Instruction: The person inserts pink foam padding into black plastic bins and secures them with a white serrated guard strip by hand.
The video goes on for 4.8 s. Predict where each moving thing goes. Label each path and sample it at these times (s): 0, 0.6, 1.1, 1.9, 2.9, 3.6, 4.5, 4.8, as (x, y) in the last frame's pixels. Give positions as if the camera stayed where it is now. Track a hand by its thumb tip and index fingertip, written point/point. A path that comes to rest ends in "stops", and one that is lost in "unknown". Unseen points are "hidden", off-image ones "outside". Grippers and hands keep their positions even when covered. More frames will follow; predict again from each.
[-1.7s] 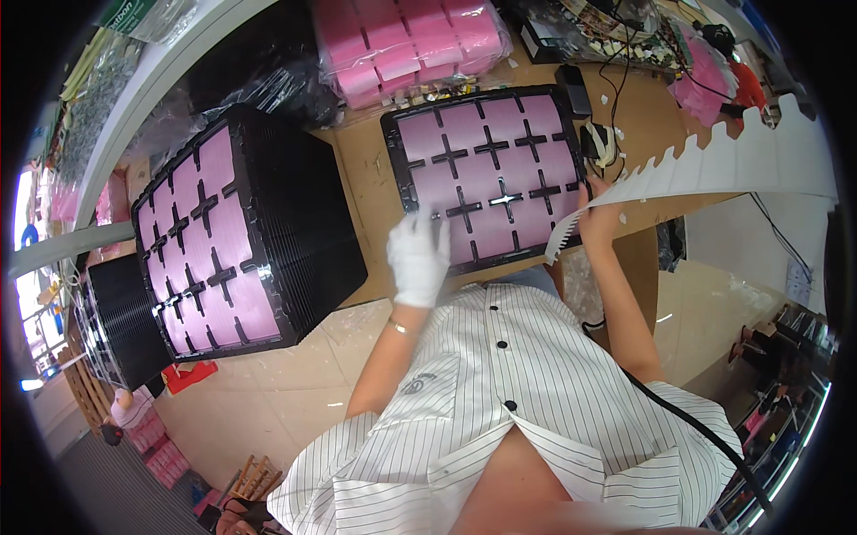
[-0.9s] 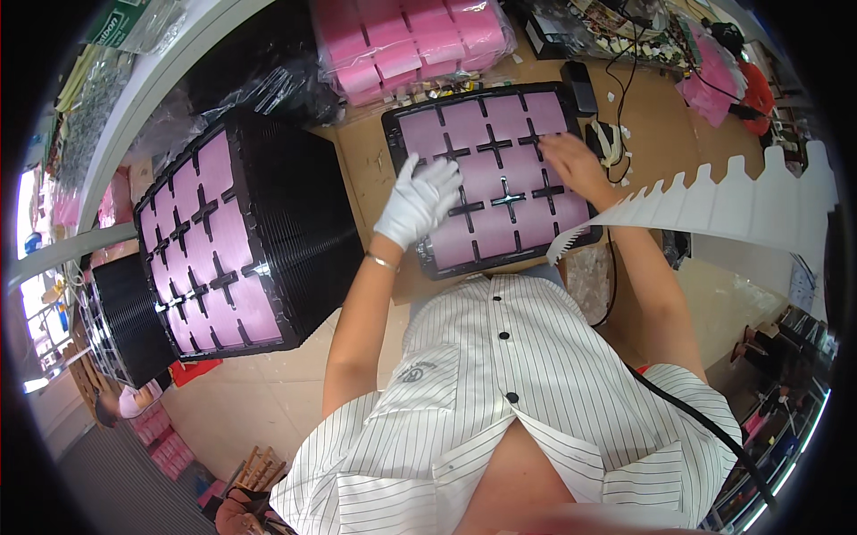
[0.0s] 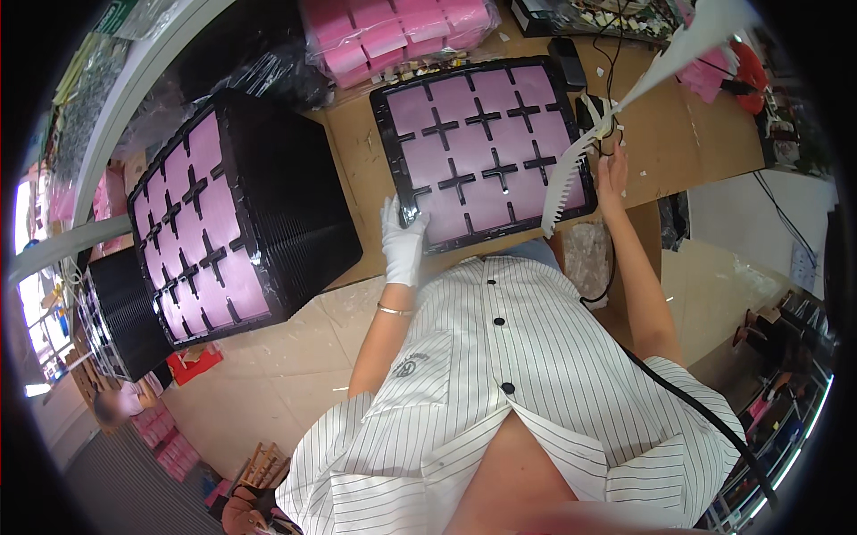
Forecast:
black plastic tray with pink foam: (482, 151) (233, 213) (194, 230) stops
white serrated strip: (609, 118) (609, 118) (609, 118) (580, 126) (435, 110) (391, 115) (399, 108) (398, 111)
left hand: (428, 214)/(399, 192) (159, 321)/(153, 312) (251, 230)/(206, 200) (275, 227)/(242, 198) (396, 165)/(400, 172) (372, 163)/(373, 165) (364, 158)/(366, 160) (365, 162)/(367, 161)
right hand: (595, 160)/(614, 141) (646, 133)/(652, 119) (609, 126)/(614, 104) (577, 173)/(569, 144) (457, 194)/(455, 186) (437, 186)/(434, 178) (427, 116)/(430, 112) (426, 114)/(431, 112)

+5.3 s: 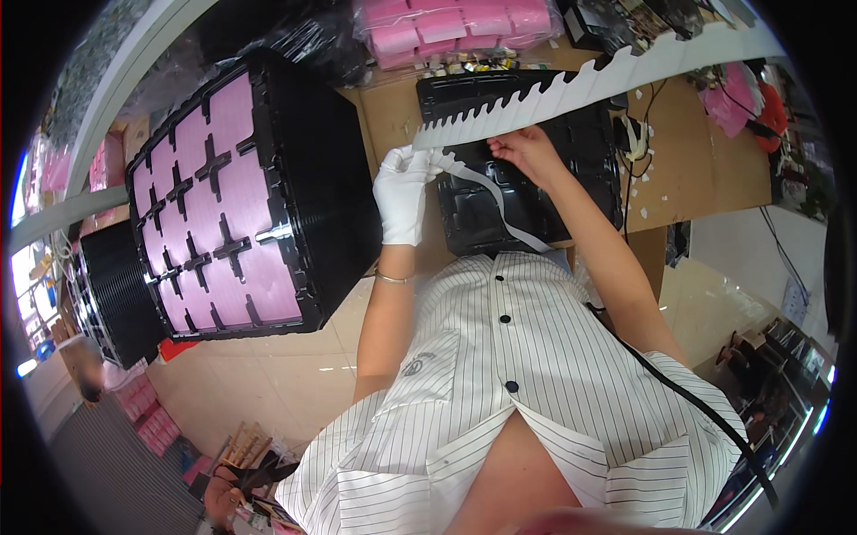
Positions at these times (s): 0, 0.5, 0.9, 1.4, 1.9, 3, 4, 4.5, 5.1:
white serrated strip: (502, 118) (522, 105) (534, 102) (541, 106) (576, 82) (584, 57) (476, 141) (526, 150) (482, 140)
left hand: (426, 148)/(426, 147) (460, 146)/(462, 148) (455, 140)/(457, 141) (468, 136)/(468, 135) (541, 124)/(536, 115) (577, 89)/(571, 82) (476, 184)/(491, 186) (510, 197)/(512, 191) (474, 209)/(473, 202)
right hand: (497, 130)/(491, 127) (497, 177)/(496, 171) (571, 111)/(573, 107) (583, 98)/(584, 99) (552, 158)/(555, 148) (591, 123)/(587, 115) (520, 218)/(501, 216) (505, 236)/(495, 241) (498, 211)/(502, 205)

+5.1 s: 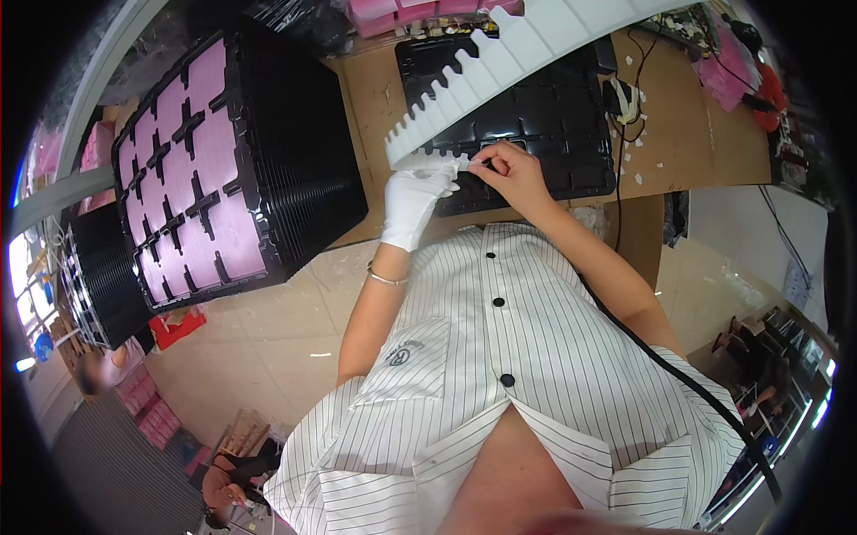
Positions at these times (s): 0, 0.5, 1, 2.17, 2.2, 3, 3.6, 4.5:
white serrated strip: (455, 96) (469, 96) (471, 122) (482, 133) (482, 136) (465, 95) (463, 90) (414, 60)
left hand: (449, 166)/(448, 161) (450, 178)/(445, 174) (443, 187)/(442, 182) (417, 197)/(415, 188) (417, 197)/(414, 187) (470, 163)/(468, 162) (468, 163)/(474, 156) (477, 160)/(479, 158)
right hand: (475, 168)/(479, 162) (466, 194)/(466, 193) (461, 204)/(463, 197) (464, 176)/(467, 174) (463, 181)/(467, 179) (487, 180)/(486, 175) (583, 159)/(586, 158) (581, 175)/(583, 171)

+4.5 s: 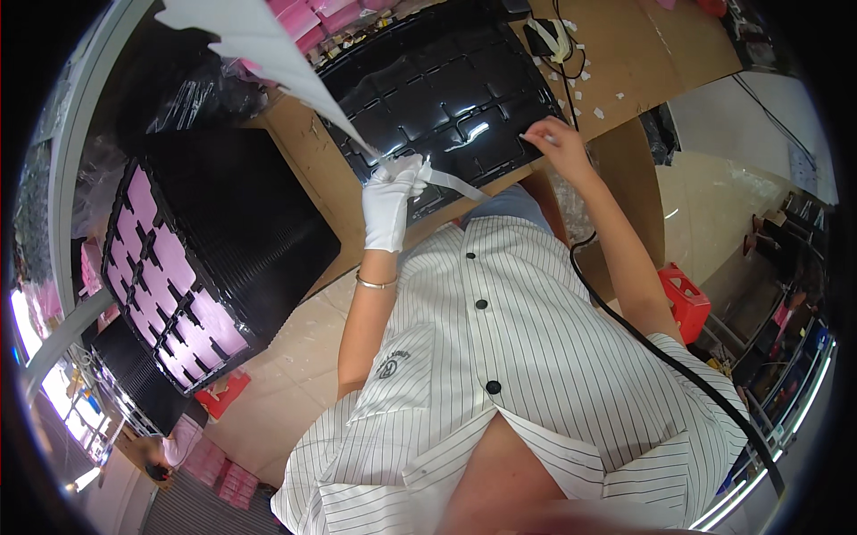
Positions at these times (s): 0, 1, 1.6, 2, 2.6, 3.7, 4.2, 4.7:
white serrated strip: (315, 94) (323, 118) (320, 130) (334, 124) (347, 129) (412, 107) (443, 59) (570, 69)
left hand: (413, 163)/(416, 159) (416, 165)/(419, 162) (419, 167)/(420, 163) (421, 166)/(423, 162) (429, 164)/(431, 161) (424, 170)/(426, 169) (502, 135)/(504, 130) (521, 181)/(525, 163)
right hand: (531, 133)/(533, 129) (528, 127)/(536, 111) (529, 119)/(536, 116) (531, 135)/(533, 132) (525, 118)/(531, 114) (603, 157)/(595, 160) (586, 33)/(581, 22) (638, 145)/(648, 153)

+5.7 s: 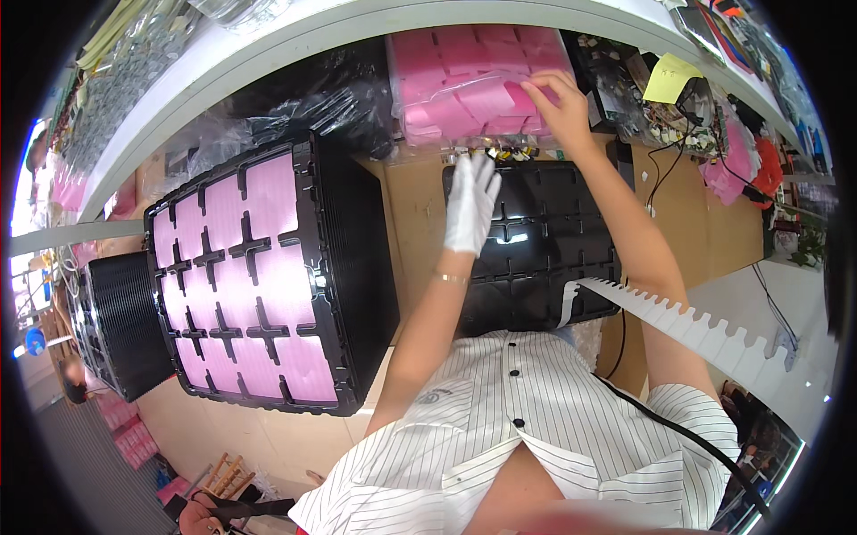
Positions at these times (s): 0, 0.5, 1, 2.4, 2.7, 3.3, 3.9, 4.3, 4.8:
black plastic tray: (533, 243) (533, 243) (533, 243) (533, 243) (533, 243) (533, 243) (535, 250) (538, 251) (295, 263)
pink foam sheet: (479, 80) (508, 133) (532, 206) (530, 244) (534, 246) (534, 246) (535, 249) (538, 251) (292, 263)
left hand: (466, 166)/(469, 154) (441, 173)/(452, 167) (491, 256)/(460, 234) (530, 223)/(524, 200) (488, 218)/(484, 198) (496, 278)/(480, 252) (483, 304)/(455, 248) (489, 301)/(461, 276) (199, 365)/(185, 347)
right hand: (525, 93)/(527, 88) (582, 164)/(577, 154) (605, 236)/(610, 229) (545, 212)/(545, 200) (592, 202)/(591, 189) (590, 259)/(591, 235) (602, 277)/(618, 236) (632, 256)/(644, 241) (660, 255)/(662, 239)

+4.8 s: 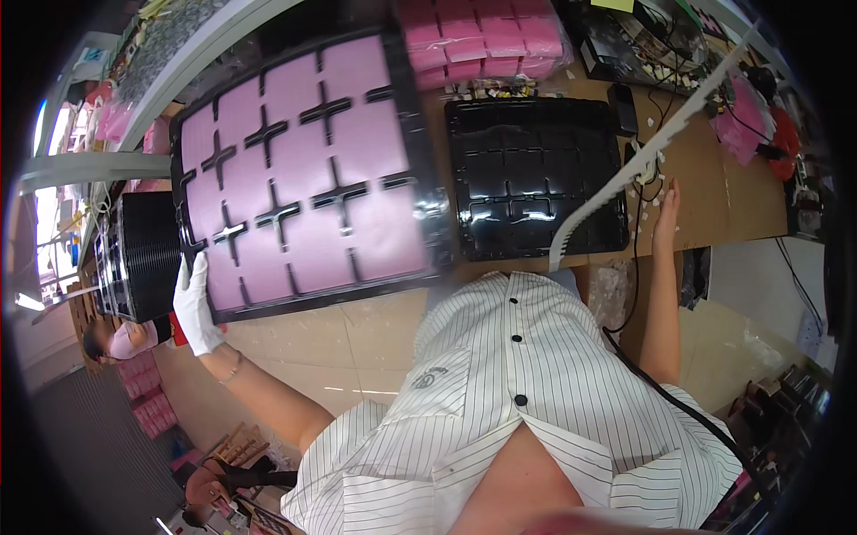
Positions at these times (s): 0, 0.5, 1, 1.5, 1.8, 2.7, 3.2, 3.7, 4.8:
black plastic tray: (303, 170) (248, 181) stops
pink foam sheet: (300, 170) (245, 181) stops
white serrated strip: (640, 160) (640, 160) (640, 160) (529, 119) (515, 122) (530, 154) (521, 147) (517, 147) (526, 109)
left hand: (202, 256)/(194, 248) (346, 211)/(306, 153) (466, 216)/(440, 163) (509, 183)/(512, 185) (467, 180)/(470, 174) (494, 189)/(497, 182) (477, 183)/(480, 176) (479, 180)/(481, 174) (495, 163)/(498, 162)
right hand: (669, 188)/(672, 177) (653, 179)/(657, 165) (586, 229)/(584, 202) (524, 217)/(524, 209) (503, 209)/(498, 202) (491, 130)/(496, 127) (490, 133)/(492, 129) (490, 125)/(496, 123) (519, 188)/(520, 182)

